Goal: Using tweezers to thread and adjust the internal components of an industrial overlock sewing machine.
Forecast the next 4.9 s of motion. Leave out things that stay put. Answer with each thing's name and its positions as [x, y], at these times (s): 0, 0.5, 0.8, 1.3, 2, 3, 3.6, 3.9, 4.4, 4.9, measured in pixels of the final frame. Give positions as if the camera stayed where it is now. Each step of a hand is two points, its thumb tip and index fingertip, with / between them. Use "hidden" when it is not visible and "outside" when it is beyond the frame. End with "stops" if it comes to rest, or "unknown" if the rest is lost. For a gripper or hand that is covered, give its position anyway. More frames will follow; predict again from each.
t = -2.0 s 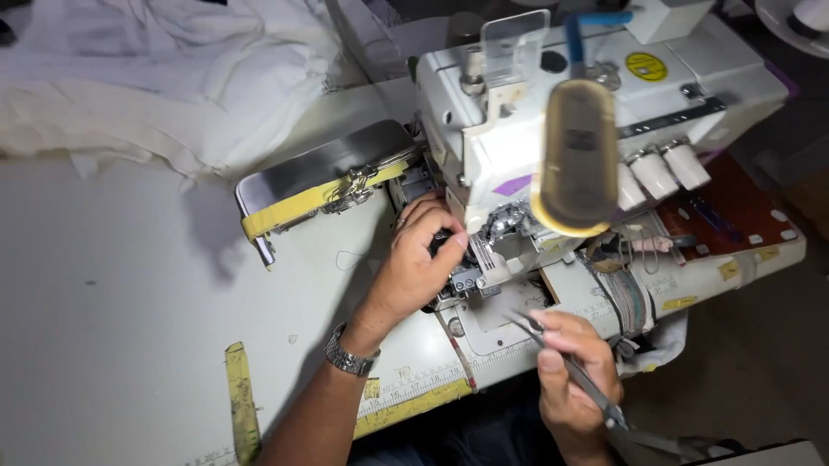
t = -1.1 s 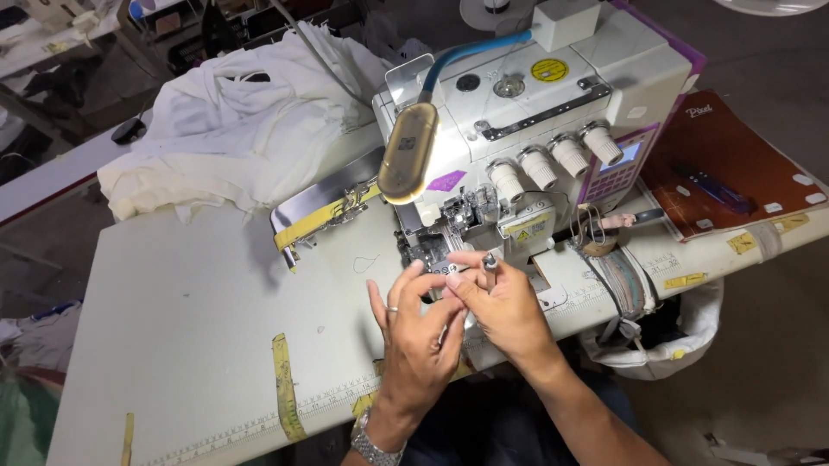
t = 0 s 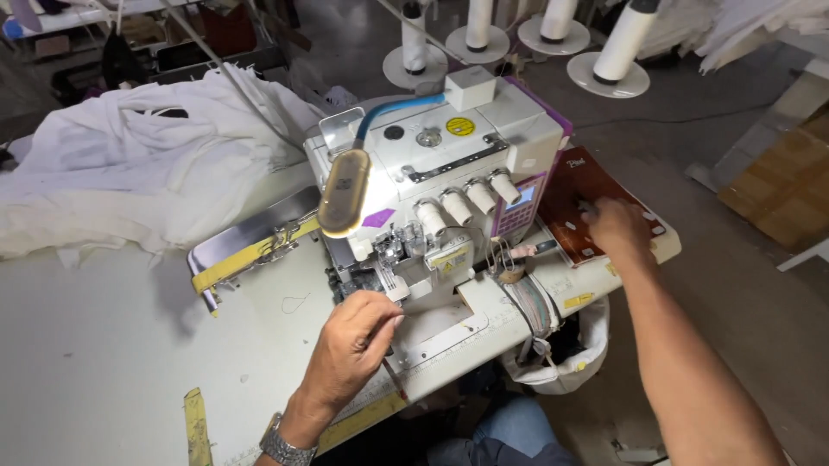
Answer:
curved metal tweezers: [531, 336] [478, 385] [444, 333] [444, 327] hidden [430, 348] [406, 336] [398, 332] [407, 333] [436, 307]
purple and red thread snips: [587, 211] [453, 398] [419, 348] [420, 348] [557, 229] [564, 229] stops
left hand: [400, 320]/[403, 315] [390, 308]/[395, 306] [385, 307]/[391, 310] [381, 301]/[388, 302] [384, 305]/[390, 305] [376, 301]/[385, 296] [364, 296]/[375, 292] [364, 293]/[374, 291] [361, 295]/[373, 295] [329, 291]/[331, 280]
right hand: [586, 214]/[597, 219] [437, 384]/[424, 380] [404, 334]/[396, 335] [407, 324]/[394, 330] [555, 196]/[566, 200] [414, 348]/[411, 327] [394, 330]/[391, 311] [388, 326]/[383, 308] [397, 327]/[392, 310] [426, 297]/[417, 286]

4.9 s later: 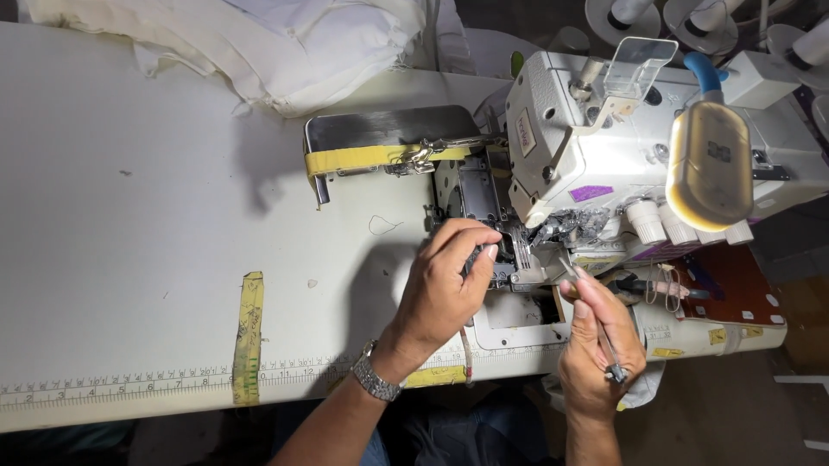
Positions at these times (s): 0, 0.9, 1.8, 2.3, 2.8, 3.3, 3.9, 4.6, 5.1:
curved metal tweezers: [595, 318] [575, 289] [571, 286] [572, 287] [571, 285] stops
left hand: [491, 249]/[496, 237] [526, 228]/[516, 227] [513, 226]/[522, 231] [513, 230]/[522, 233] [514, 231]/[523, 234] [513, 227]/[522, 230] [514, 228]/[523, 230] [514, 226]/[526, 232] [511, 221]/[524, 227]
right hand: [584, 301]/[580, 284] [557, 278]/[555, 266] [559, 270]/[565, 264] [559, 270]/[566, 264] [557, 267]/[564, 261] stops

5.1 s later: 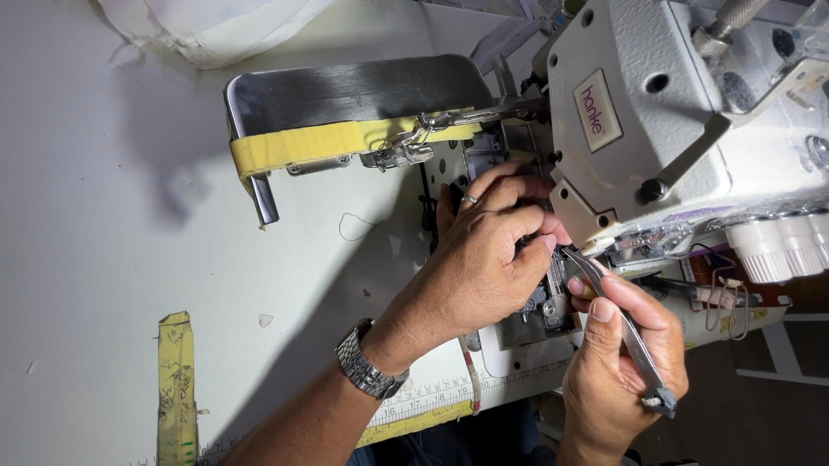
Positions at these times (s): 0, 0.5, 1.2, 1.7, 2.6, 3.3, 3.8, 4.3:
curved metal tweezers: [624, 324] [625, 325] [623, 327] [627, 326] [641, 351] [641, 342] [649, 327] [649, 340]
left hand: [543, 234]/[559, 241] [545, 243]/[557, 243] [549, 238]/[556, 240] [547, 254]/[543, 253] [542, 253]/[545, 266] [535, 252]/[541, 264] [556, 269]/[554, 262] [560, 256]/[559, 263]
right hand: [604, 297]/[611, 286] [606, 298]/[610, 288] [603, 306]/[609, 295] [607, 302]/[613, 291] [609, 342]/[618, 317] [601, 315]/[588, 303] [623, 310]/[619, 294] [627, 333]/[628, 312]

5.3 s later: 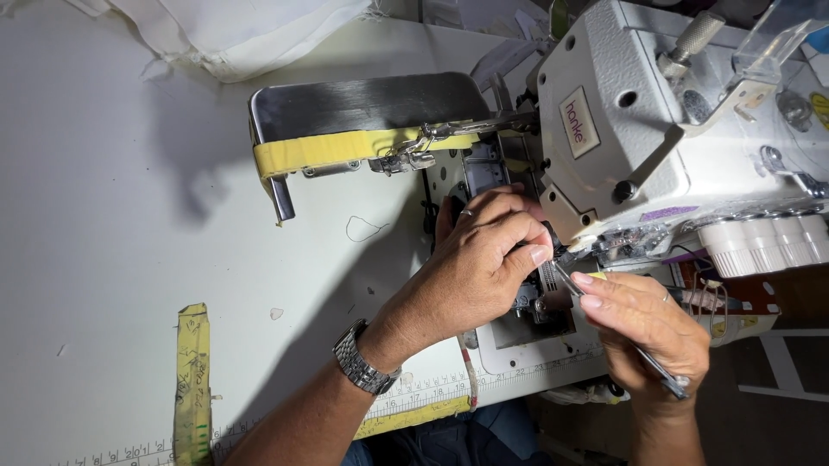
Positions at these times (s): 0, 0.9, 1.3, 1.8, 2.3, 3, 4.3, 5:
curved metal tweezers: [622, 333] [615, 331] [606, 339] [615, 329] [619, 324] stops
left hand: [544, 249]/[538, 255] [550, 252]/[544, 258] [549, 251]/[541, 263] [537, 243]/[548, 237] [526, 249]/[553, 247] [528, 245]/[553, 242] [525, 247]/[549, 242] [525, 251]/[549, 244]
right hand: [584, 314]/[582, 305] [595, 327]/[595, 309] [581, 322]/[578, 315] [602, 311]/[601, 293] [602, 301]/[605, 287] [602, 297]/[607, 283] [599, 293]/[608, 282] [603, 290]/[608, 279]

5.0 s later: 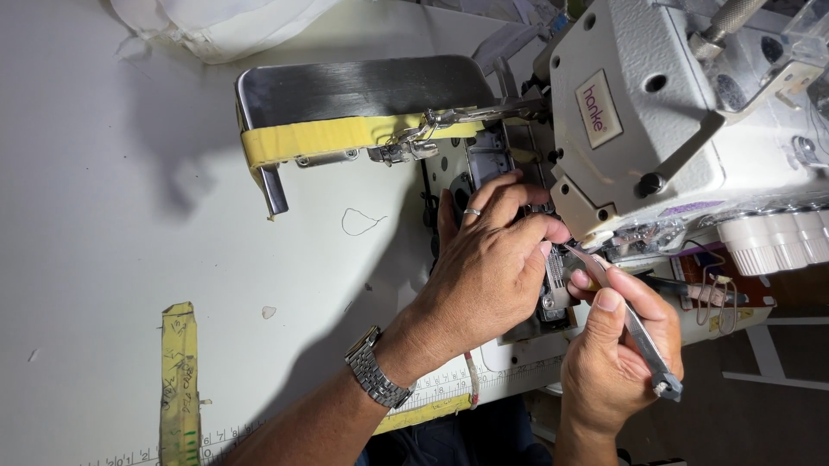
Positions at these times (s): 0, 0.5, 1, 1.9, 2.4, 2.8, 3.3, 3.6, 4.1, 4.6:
left hand: [532, 246]/[557, 239] [530, 247]/[549, 238] [556, 243]/[546, 252] [535, 244]/[562, 242] [532, 244]/[558, 243] [532, 243]/[558, 242] [536, 243]/[559, 238] [541, 245]/[558, 239] [541, 242]/[559, 243] [561, 240]/[557, 238]
right hand: [614, 287]/[618, 276] [610, 303]/[615, 287] [600, 307]/[602, 293] [613, 303]/[615, 288] [610, 302]/[613, 287] [609, 300]/[612, 285] [608, 296]/[612, 281] [609, 293]/[613, 281] [602, 301]/[612, 285] [600, 301]/[607, 285]

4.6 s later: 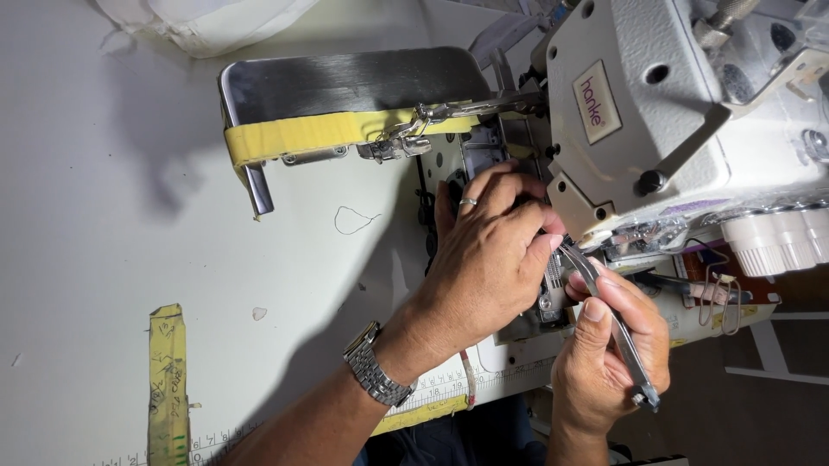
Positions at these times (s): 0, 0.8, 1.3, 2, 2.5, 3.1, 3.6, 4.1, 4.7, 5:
curved metal tweezers: [615, 321] [606, 321] [638, 349] [649, 341] [661, 346] [698, 375] [663, 367] [650, 365] [683, 386] [705, 391]
left hand: [556, 240]/[552, 238] [523, 234]/[530, 233] [533, 236]/[533, 239] [554, 248]/[536, 277] [583, 263]/[585, 262] [599, 311]/[601, 308] [561, 263]/[572, 279] [527, 294]/[542, 290] [596, 326]/[614, 319] [578, 318]/[578, 308]
right hand: [596, 303]/[604, 287] [590, 301]/[596, 283] [626, 333]/[639, 317] [631, 319]/[637, 301] [641, 326]/[635, 304] [689, 363]/[688, 338] [636, 342]/[638, 320] [626, 327]/[626, 313] [664, 359]/[655, 346] [680, 363]/[675, 346]

